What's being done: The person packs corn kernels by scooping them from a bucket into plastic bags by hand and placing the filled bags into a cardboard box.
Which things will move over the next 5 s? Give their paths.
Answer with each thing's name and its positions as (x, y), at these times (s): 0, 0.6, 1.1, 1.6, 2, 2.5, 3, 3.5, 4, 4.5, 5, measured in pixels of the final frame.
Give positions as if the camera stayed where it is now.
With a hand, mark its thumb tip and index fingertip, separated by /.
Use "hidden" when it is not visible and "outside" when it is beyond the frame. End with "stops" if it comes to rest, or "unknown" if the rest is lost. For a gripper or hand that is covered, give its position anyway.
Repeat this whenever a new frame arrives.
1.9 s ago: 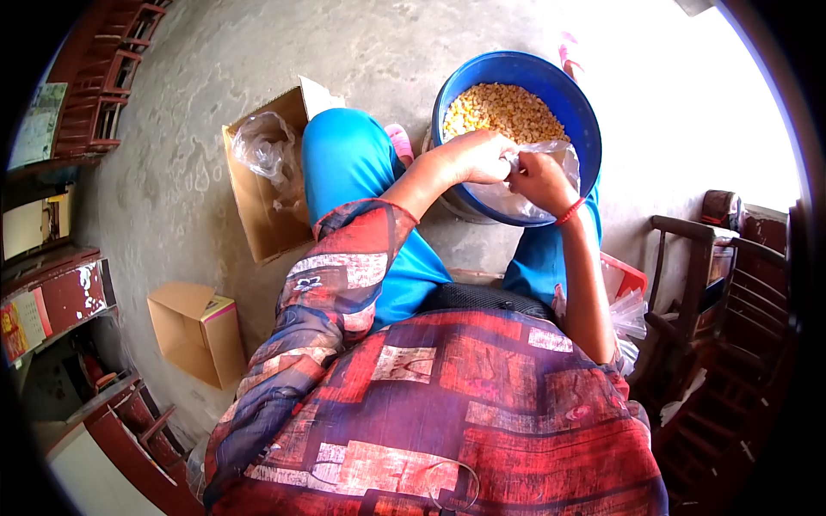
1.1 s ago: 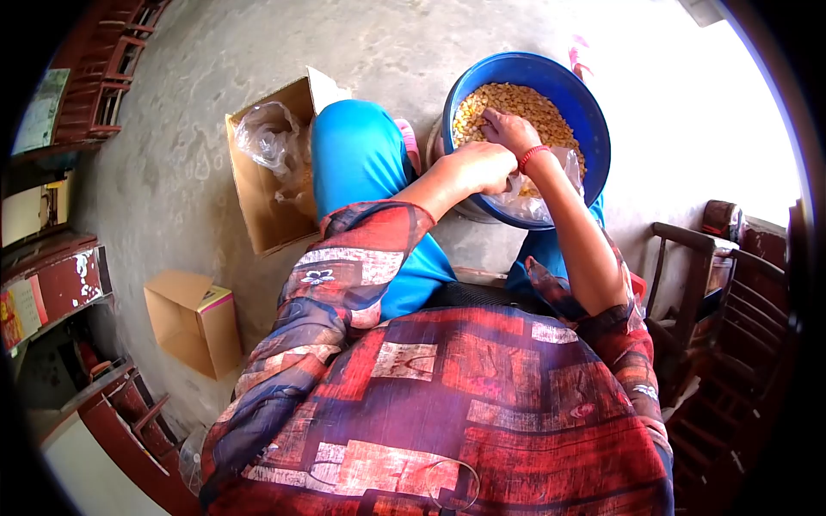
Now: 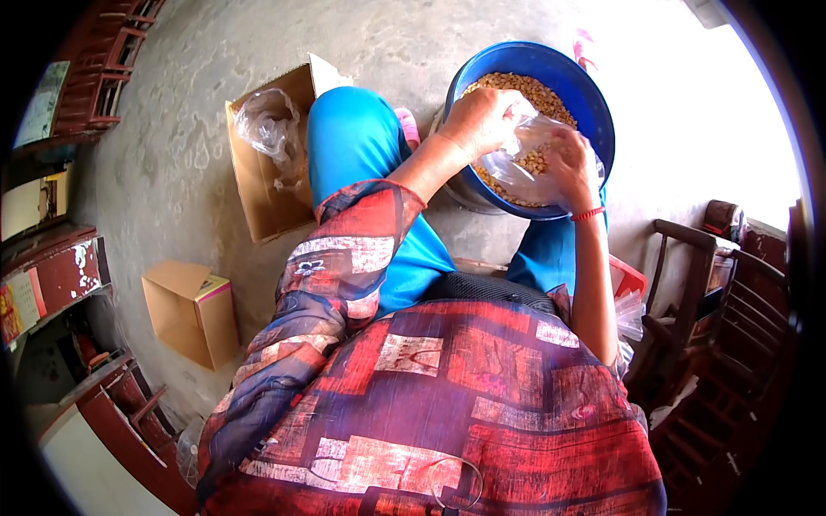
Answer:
clear plastic bag: (529, 161) (545, 184) (548, 170) (529, 181) (521, 159) (535, 145) (538, 122) (535, 110) (538, 107) (543, 111) (535, 110)
left hand: (517, 113)/(521, 106) (523, 194)/(525, 183) (513, 193)/(514, 187) (521, 167)/(514, 163) (515, 112)/(511, 106) (520, 107)/(517, 100) (508, 68)/(523, 79) (500, 79)/(496, 53) (506, 73)/(496, 38) (504, 80)/(524, 83) (506, 99)/(513, 66)
right hand: (554, 150)/(556, 132) (521, 84)/(517, 76) (478, 116)/(482, 104) (539, 87)/(524, 89) (549, 114)/(541, 129) (532, 144)/(523, 139) (561, 148)/(584, 106) (535, 137)/(529, 120) (480, 147)/(472, 132) (498, 177)/(488, 170) (512, 172)/(513, 180)

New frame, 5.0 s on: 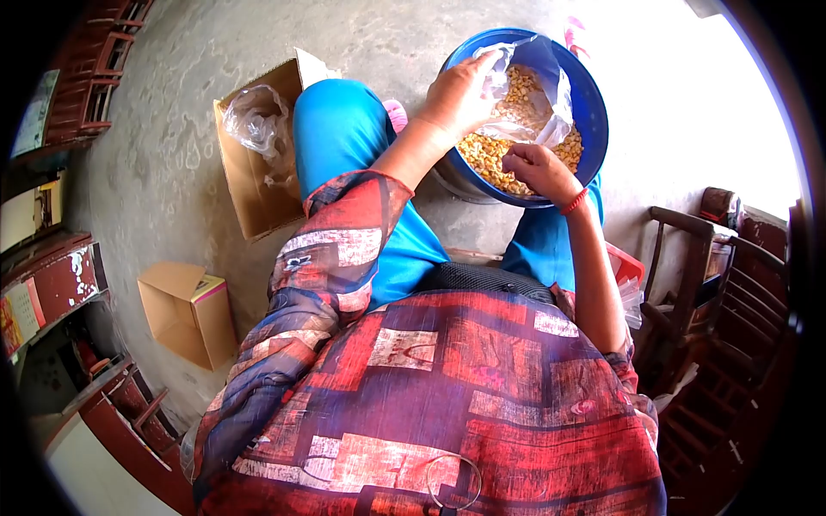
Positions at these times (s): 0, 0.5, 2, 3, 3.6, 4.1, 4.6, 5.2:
left hand: (495, 87)/(501, 53) (496, 91)/(492, 70) (497, 74)/(498, 72) stops
right hand: (504, 160)/(506, 169) (525, 137)/(509, 146) (493, 165)/(482, 152) (535, 119)/(527, 134) (539, 84)/(523, 78) (501, 171)/(496, 156) (476, 169)/(485, 171) (498, 141)/(498, 161)

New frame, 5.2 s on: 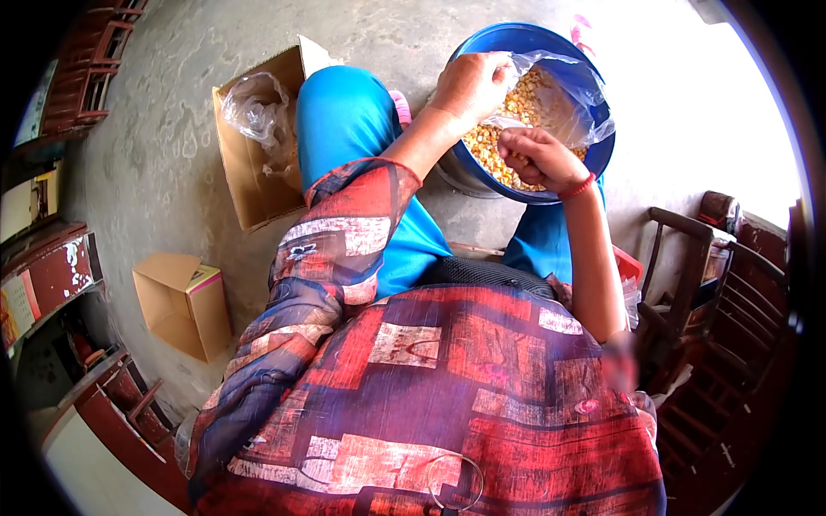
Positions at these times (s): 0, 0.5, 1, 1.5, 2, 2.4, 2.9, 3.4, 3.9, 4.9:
clear plastic bag: (545, 101) (533, 102) (537, 102) (541, 103) (540, 104) (544, 103) (531, 107) (541, 104) (543, 105) (526, 108)
right hand: (506, 136)/(506, 156) (548, 88)/(536, 83) (554, 134)/(538, 105) (488, 157)/(473, 142) (498, 170)/(504, 170) (502, 154)/(500, 168) (552, 77)/(532, 71) (519, 164)/(507, 164) (485, 164)/(489, 163) (563, 88)/(545, 81)

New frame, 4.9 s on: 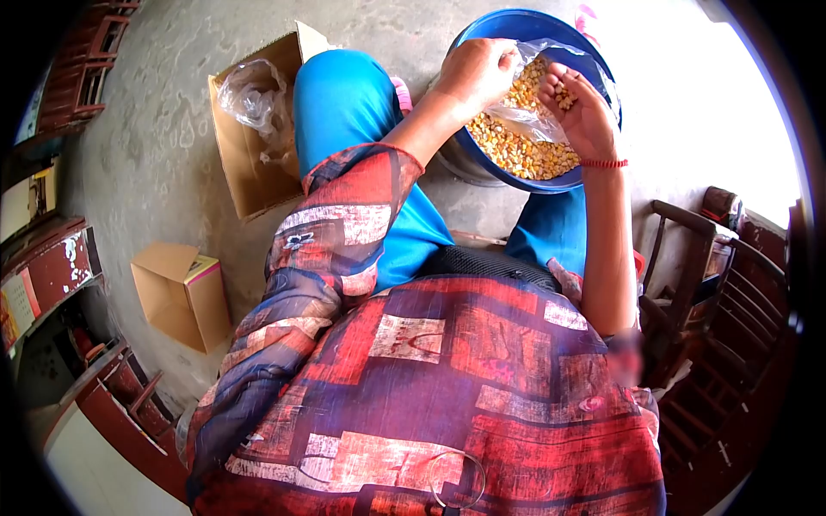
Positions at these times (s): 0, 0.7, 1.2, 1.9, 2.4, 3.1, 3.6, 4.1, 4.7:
clear plastic bag: (532, 94) (548, 93) (553, 91) (554, 88) (557, 87) (554, 89) (554, 88) (550, 69) (560, 62)
left hand: (518, 57)/(515, 54) (518, 58)/(513, 54) (515, 55)/(511, 50) (507, 55)/(515, 50) (496, 52)/(515, 45) (499, 51)/(514, 46) (503, 57)/(515, 38) (482, 23)/outside outside
right hand: (570, 76)/(552, 67) (489, 149)/(475, 138) (474, 138)/(464, 125) (506, 148)/(495, 147) (529, 124)/(519, 126) (599, 134)/(605, 102) (613, 107)/(616, 94) (620, 91)/(621, 88) (640, 68)/(627, 34)

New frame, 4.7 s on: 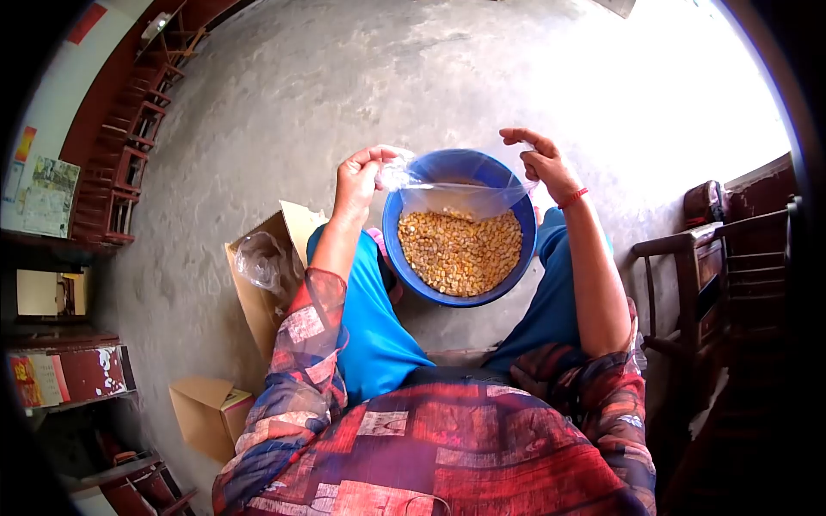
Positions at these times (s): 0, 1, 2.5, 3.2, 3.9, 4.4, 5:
clear plastic bag: (458, 196) (450, 198) (445, 200) (450, 201) (442, 206) (451, 203) (450, 202)
left hand: (379, 158)/(391, 149) (380, 210)/(387, 206) (436, 239)/(458, 223) (441, 250)/(452, 239) stops
right hand: (526, 159)/(505, 135) (512, 196)/(514, 183) (445, 279)/(443, 269) (454, 279)/(458, 283) (453, 189)/(441, 187) (462, 267)/(458, 271) (447, 281)/(448, 283)

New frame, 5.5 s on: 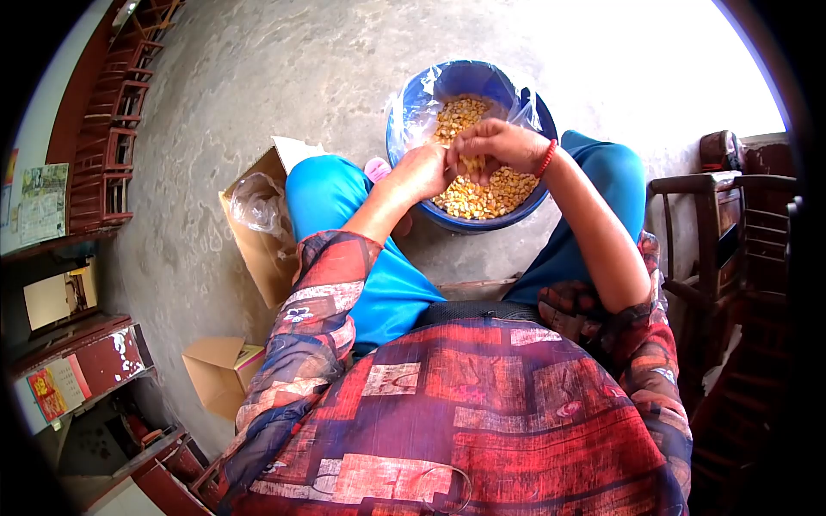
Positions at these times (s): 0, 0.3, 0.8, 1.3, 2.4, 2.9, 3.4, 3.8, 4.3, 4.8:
right hand: (459, 147)/(455, 164) (464, 106)/(451, 104) (454, 206)/(435, 196) (466, 195)/(461, 196) (471, 173)/(470, 184) (465, 212)/(467, 205) (468, 187)/(469, 195) (469, 104)/(451, 111) (463, 189)/(461, 195) (465, 205)/(463, 199)

